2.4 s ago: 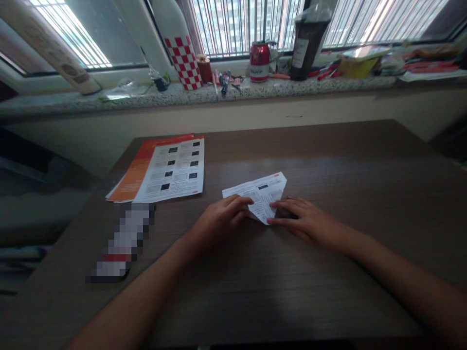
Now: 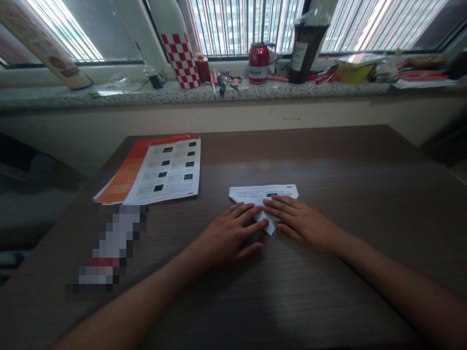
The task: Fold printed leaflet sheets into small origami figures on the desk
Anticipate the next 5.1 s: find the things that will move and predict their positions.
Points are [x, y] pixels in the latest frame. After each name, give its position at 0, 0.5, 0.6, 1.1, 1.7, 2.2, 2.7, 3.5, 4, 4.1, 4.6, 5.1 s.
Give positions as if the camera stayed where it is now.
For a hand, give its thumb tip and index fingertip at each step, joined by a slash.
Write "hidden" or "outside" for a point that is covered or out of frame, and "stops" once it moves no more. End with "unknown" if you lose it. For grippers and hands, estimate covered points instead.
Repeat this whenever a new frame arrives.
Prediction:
left hand: [262, 247]/[269, 223] [262, 245]/[268, 217] [262, 245]/[268, 218] [262, 245]/[268, 217] [259, 246]/[268, 222] [260, 247]/[270, 224] [263, 246]/[272, 224] [263, 246]/[272, 223] [262, 246]/[271, 223] [262, 246]/[271, 222] [262, 245]/[271, 221] [256, 254]/[269, 234]
right hand: [278, 228]/[263, 209] [279, 231]/[264, 212] [279, 231]/[264, 211] [279, 230]/[264, 212] [279, 229]/[265, 213] [279, 231]/[265, 212] [278, 227]/[263, 210] [282, 219]/[267, 206] stops

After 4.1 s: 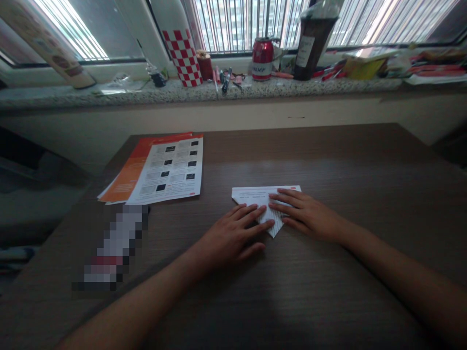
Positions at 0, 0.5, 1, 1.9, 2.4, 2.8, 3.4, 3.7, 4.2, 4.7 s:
left hand: [264, 248]/[274, 224] [264, 247]/[274, 222] [258, 256]/[271, 235] [259, 256]/[272, 235] [260, 255]/[272, 231] [261, 256]/[273, 230] [264, 267]/[274, 239] [262, 260]/[272, 236] [264, 267]/[275, 239] [257, 251]/[266, 231]
right hand: [284, 221]/[269, 205] [284, 221]/[268, 208] [284, 221]/[269, 207] [283, 223]/[267, 210] [283, 222]/[267, 213] [278, 223]/[265, 214] [276, 222]/[265, 214] [275, 222]/[265, 212] [275, 226]/[265, 209] [272, 232]/[264, 210]

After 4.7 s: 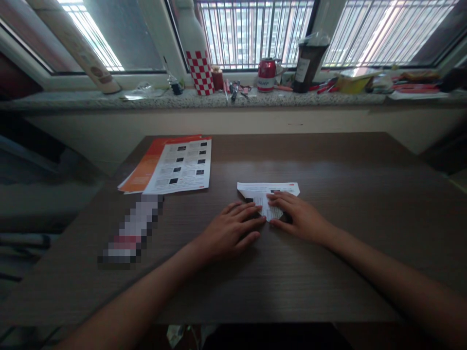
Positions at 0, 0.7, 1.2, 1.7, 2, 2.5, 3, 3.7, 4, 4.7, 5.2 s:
left hand: [258, 236]/[267, 221] [252, 226]/[262, 212] [250, 222]/[259, 209] [242, 214]/[250, 200] [243, 216]/[250, 199] [248, 204]/[250, 200] [247, 193]/[249, 181] [247, 194]/[249, 184] [247, 195]/[249, 187] [247, 194]/[252, 190] [253, 199]/[255, 195]
right hand: [272, 222]/[265, 203] [273, 223]/[267, 206] [272, 224]/[266, 205] [272, 223]/[266, 204] [273, 222]/[266, 206] [276, 207]/[266, 204] [279, 206]/[267, 204] [283, 200]/[279, 185] [283, 200]/[279, 182] [283, 200]/[278, 189] [283, 202]/[276, 197]

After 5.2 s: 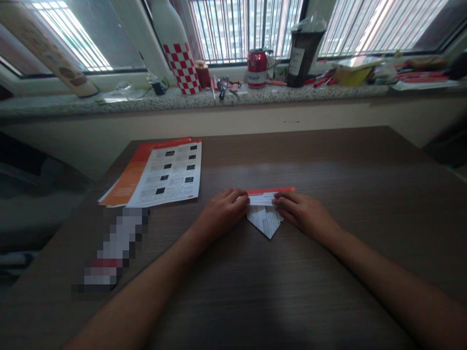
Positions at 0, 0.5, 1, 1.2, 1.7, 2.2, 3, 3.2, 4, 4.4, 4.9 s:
folded white and orange leaflet: [266, 208] [265, 208] [265, 208] [264, 208] [267, 215] [272, 216] [264, 216] stops
left hand: [247, 208]/[249, 203] [251, 217]/[260, 211] [256, 221]/[263, 213] [251, 218]/[262, 211] [254, 224]/[263, 208] [255, 226]/[268, 214] [256, 225]/[261, 210] [254, 224]/[261, 210] [255, 227]/[263, 216] stops
right hand: [280, 209]/[272, 204] [279, 211]/[273, 207] [280, 219]/[267, 210] [280, 222]/[268, 214] [279, 232]/[264, 219] [280, 223]/[266, 213] stops

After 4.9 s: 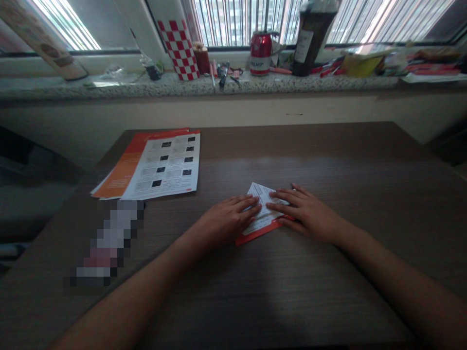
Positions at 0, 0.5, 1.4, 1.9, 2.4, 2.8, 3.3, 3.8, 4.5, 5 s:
folded white and orange leaflet: [263, 211] [263, 215] [272, 216] [273, 216] [273, 216] [274, 214] [273, 215] [273, 213] [266, 205] [267, 205]
left hand: [254, 219]/[262, 210] [257, 229]/[266, 215] [268, 241]/[272, 216] [271, 238]/[271, 215] [270, 235]/[272, 211] [270, 235]/[272, 212] [269, 235]/[273, 213] [269, 233]/[272, 210] [264, 222]/[266, 201] [264, 223]/[266, 201]
right hand: [282, 219]/[267, 208] [281, 219]/[267, 207] [285, 220]/[270, 207] [283, 208]/[271, 201] [278, 203]/[278, 205] [277, 202]/[278, 203] [275, 187]/[276, 190] [273, 176]/[275, 179] [270, 189]/[274, 191] [269, 191]/[272, 191]

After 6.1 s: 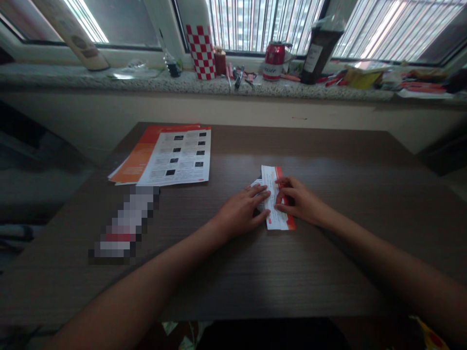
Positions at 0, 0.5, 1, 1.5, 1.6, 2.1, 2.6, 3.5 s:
right hand: [276, 206]/[279, 205] [281, 222]/[283, 222] [282, 221]/[274, 205] [285, 230]/[273, 217] [287, 236]/[274, 224] [293, 243]/[278, 233] [278, 193]/[278, 195] [272, 169]/[273, 171]

